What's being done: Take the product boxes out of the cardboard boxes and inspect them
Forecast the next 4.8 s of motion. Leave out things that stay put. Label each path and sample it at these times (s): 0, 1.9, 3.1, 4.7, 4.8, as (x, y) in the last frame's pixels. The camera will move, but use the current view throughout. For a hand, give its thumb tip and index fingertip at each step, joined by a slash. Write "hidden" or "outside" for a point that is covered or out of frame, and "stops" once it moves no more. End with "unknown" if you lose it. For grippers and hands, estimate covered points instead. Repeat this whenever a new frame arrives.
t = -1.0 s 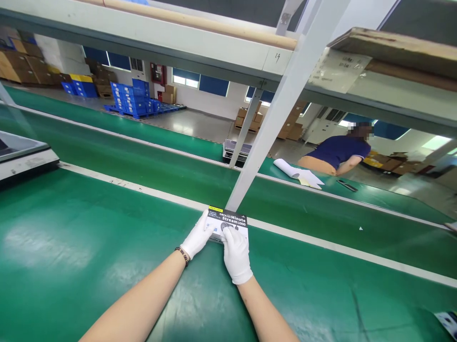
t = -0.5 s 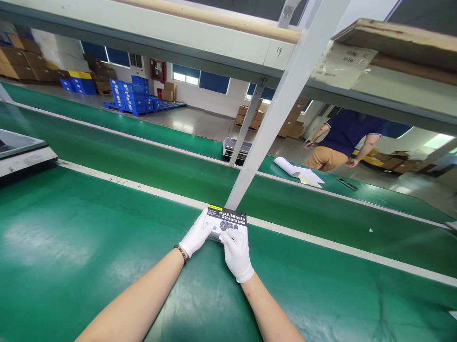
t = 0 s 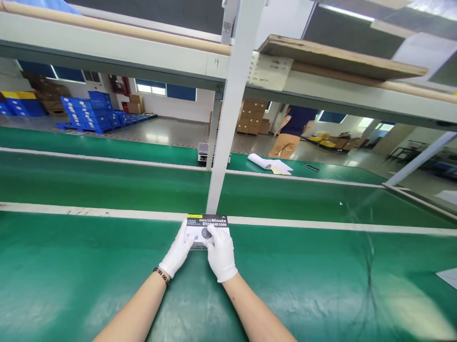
black and white product box: hidden (82, 259) (211, 246) (212, 241) (210, 242)
left hand: (193, 231)/(187, 217) (136, 252)/(142, 244) (229, 242)/(233, 242) (229, 261)/(235, 244) (216, 249)/(223, 236)
right hand: (210, 236)/(206, 228) (229, 252)/(221, 248) (225, 249)/(216, 242) (231, 241)/(233, 233) (229, 238)/(231, 229)

